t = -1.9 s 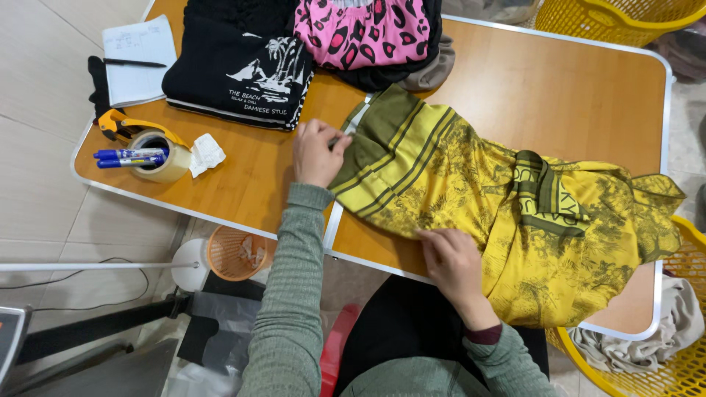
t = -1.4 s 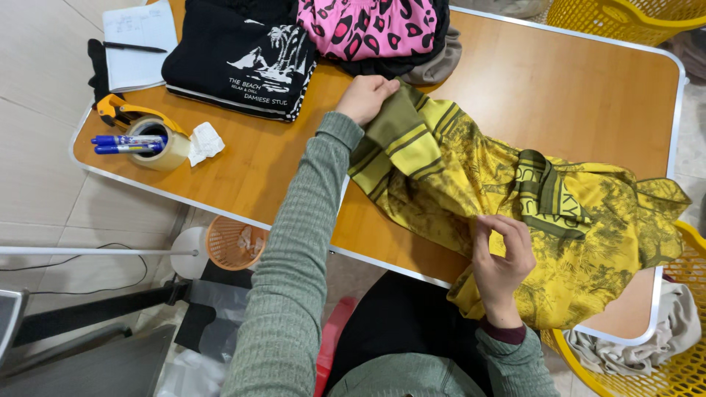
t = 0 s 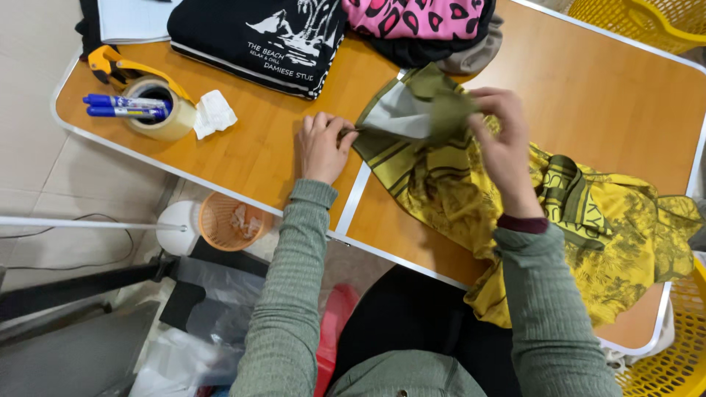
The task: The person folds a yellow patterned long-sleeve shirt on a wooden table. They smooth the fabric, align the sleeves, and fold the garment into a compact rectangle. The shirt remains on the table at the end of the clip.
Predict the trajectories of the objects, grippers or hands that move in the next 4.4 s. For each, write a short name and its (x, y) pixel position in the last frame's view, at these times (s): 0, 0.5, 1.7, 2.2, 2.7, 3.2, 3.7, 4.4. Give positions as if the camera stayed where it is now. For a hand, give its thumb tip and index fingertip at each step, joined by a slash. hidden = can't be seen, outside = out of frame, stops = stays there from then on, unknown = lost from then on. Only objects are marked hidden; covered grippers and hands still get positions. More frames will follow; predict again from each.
yellow patterned long-sleeve shirt: (529, 215) (536, 213) (505, 207) (518, 200) (527, 207) (529, 211) (517, 199) (518, 220)
left hand: (357, 136)/(349, 127) (369, 138)/(364, 140) (334, 132)/(333, 130) (330, 127)/(334, 128) (346, 130)/(346, 125) (349, 138)/(351, 125) (356, 144)/(358, 130) (349, 144)/(346, 148)
right hand: (470, 121)/(474, 111) (586, 90)/(580, 85) (542, 52)/(538, 42) (576, 46)/(565, 33) (383, 163)/(382, 144) (397, 147)/(403, 144) (409, 130)/(420, 120) (416, 225)/(424, 188)

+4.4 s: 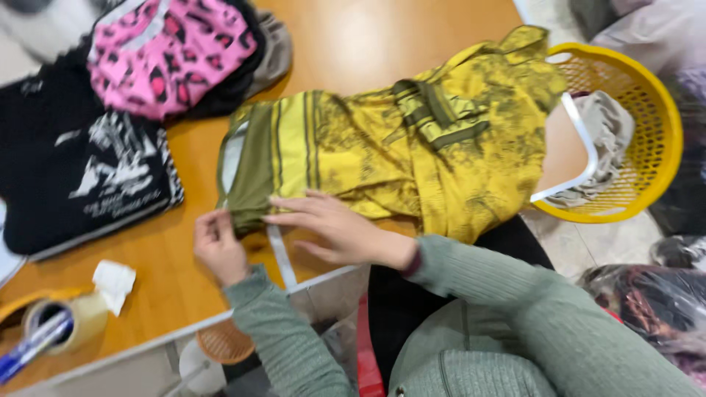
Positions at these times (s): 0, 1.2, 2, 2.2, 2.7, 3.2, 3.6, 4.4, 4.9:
yellow patterned long-sleeve shirt: (403, 149) (406, 139) (400, 129) (395, 127) (391, 134) (403, 149) (378, 119) (384, 143) (370, 140)
left hand: (219, 214)/(222, 218) (208, 242)/(219, 240) (189, 251)/(205, 248) (186, 253)/(203, 250) (188, 251)/(199, 246) (198, 258)/(208, 256) (152, 132)/(164, 135) (205, 277)/(207, 276) (191, 192)/(188, 187)
right hand: (306, 241)/(276, 215) (441, 119)/(449, 79) (441, 199)/(444, 165) (451, 195)/(444, 165) (435, 204)/(425, 191) (452, 183)/(451, 172) (486, 56)/(476, 50) (462, 207)/(435, 186) (391, 113)/(381, 103)

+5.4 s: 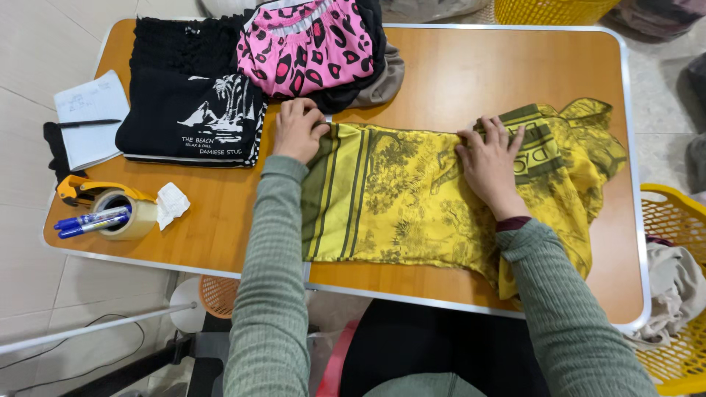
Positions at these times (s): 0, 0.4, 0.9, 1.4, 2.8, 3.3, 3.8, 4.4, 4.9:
yellow patterned long-sleeve shirt: (452, 193) (447, 195) (436, 196) (469, 209) (489, 231) (496, 253) (551, 287) (464, 229) (472, 226)
left hand: (326, 128)/(321, 122) (307, 129)/(298, 126) (349, 184)/(321, 152) (382, 206)/(358, 179) (402, 239)/(393, 208) (396, 238)/(388, 208) (534, 229)/(540, 217) (564, 202)/(574, 171) (560, 186)/(565, 154)
right hand: (460, 148)/(464, 134) (459, 145)/(460, 132) (427, 171)/(433, 141) (473, 209)/(476, 180) (657, 342)/(652, 312) outside outside/(639, 385) (542, 357)/(586, 327) (551, 363)/(566, 346)

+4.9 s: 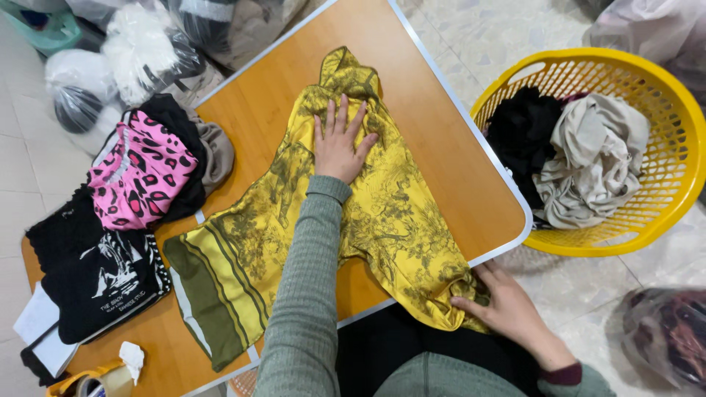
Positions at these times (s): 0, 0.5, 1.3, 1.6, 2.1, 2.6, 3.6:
yellow patterned long-sleeve shirt: (336, 215) (334, 215) (335, 216) (333, 214) (331, 218) (316, 214) (321, 220)
left hand: (377, 137)/(364, 105) (367, 105)/(371, 89) (344, 78)/(335, 75) (352, 84)/(347, 73) (329, 132)/(335, 125) (318, 131)/(320, 122) (318, 138)/(323, 125)
right hand: (455, 296)/(472, 267) (465, 297)/(474, 294) (492, 322)/(506, 321) (488, 320)/(495, 312) (383, 103)/(390, 97) (342, 85)/(347, 78) (342, 101)/(342, 95)

